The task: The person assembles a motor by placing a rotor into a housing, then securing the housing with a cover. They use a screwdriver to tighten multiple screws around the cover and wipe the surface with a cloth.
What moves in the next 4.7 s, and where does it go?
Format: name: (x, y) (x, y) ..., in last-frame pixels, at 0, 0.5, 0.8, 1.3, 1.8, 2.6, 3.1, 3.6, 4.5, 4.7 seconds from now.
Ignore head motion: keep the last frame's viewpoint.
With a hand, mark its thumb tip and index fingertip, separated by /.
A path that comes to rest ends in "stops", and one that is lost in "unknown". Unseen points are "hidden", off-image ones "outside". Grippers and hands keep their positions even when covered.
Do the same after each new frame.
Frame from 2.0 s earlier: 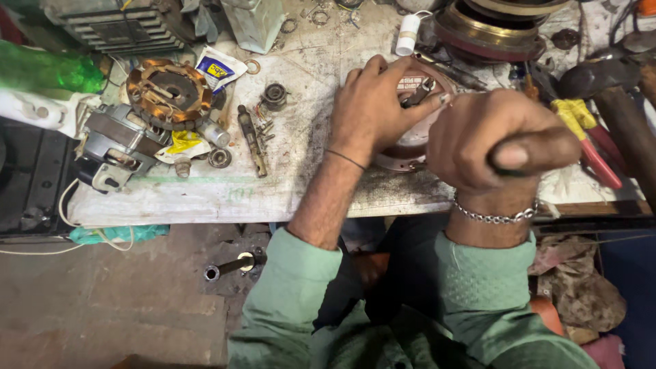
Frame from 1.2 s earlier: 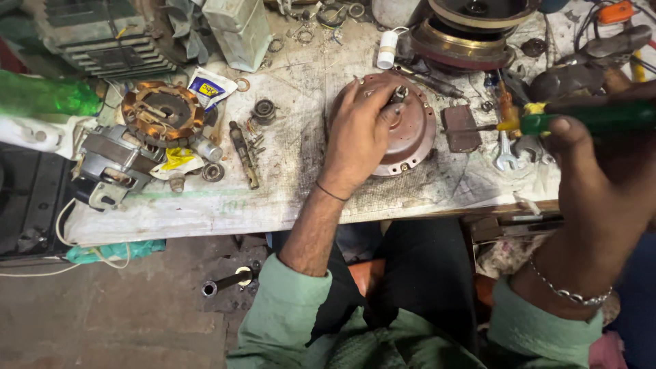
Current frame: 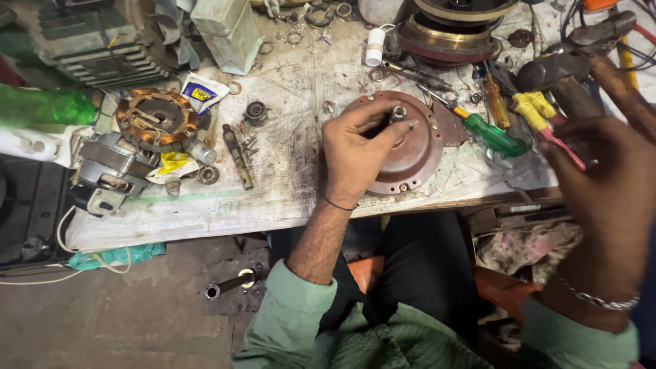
stained floral cloth: (531, 251) (531, 251) (599, 268) (610, 294) (585, 281) (476, 172) (454, 169) (430, 175) (441, 170) (434, 173)
left hand: (405, 123)/(398, 100) (399, 122)/(388, 92) (391, 119)/(377, 89) (355, 181)/(360, 137) (528, 244)/(540, 203) (414, 195)/(334, 114) (410, 190)/(343, 113) (414, 205)/(339, 116) (411, 201)/(338, 121) (415, 199)/(339, 119)
right hand: (542, 150)/(562, 143) (595, 268)/(601, 276) (524, 247)/(529, 262) (585, 281)/(596, 287) (584, 234)/(587, 205) (386, 138)/(405, 110) (393, 141)/(393, 114) (403, 151)/(383, 134) (407, 141)/(390, 101) (398, 143)/(386, 116)

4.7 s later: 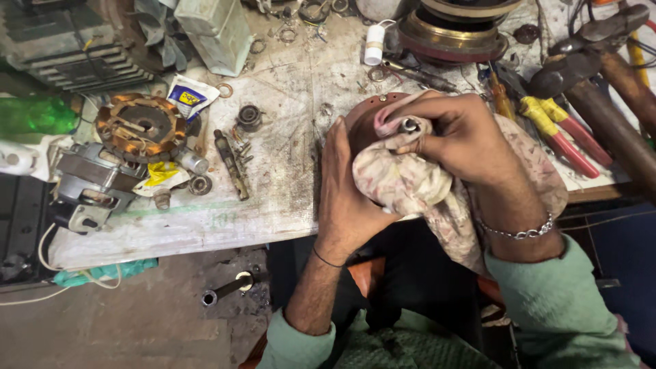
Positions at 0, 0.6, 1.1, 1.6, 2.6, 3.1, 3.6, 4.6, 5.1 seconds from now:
stained floral cloth: (441, 179) (443, 178) (454, 180) (443, 173) (440, 177) (427, 173) (463, 176) (589, 289) (599, 286)
left hand: (418, 203)/(338, 121) (417, 208)/(339, 124) (414, 195)/(336, 122) (415, 198)/(338, 123) (423, 207)/(338, 125) (410, 197)/(338, 125) (417, 208)/(339, 123) (399, 132)/(394, 106) (405, 128)/(398, 98)
right hand: (400, 145)/(387, 118) (391, 146)/(387, 128) (405, 135)/(395, 113) (426, 132)/(415, 112) (394, 138)/(421, 137) (396, 137)/(400, 113) (486, 136)/(496, 120) (510, 237)/(515, 232) (581, 168)/(591, 163)

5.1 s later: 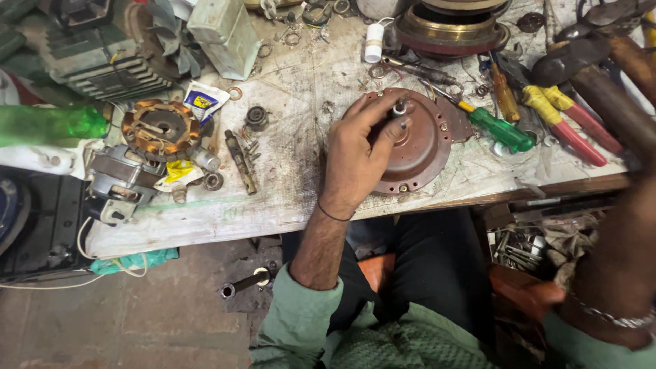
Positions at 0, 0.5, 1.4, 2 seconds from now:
right hand: (593, 157)/(604, 152) (422, 122)/(429, 102) (414, 122)/(421, 111) (406, 114)/(411, 106)

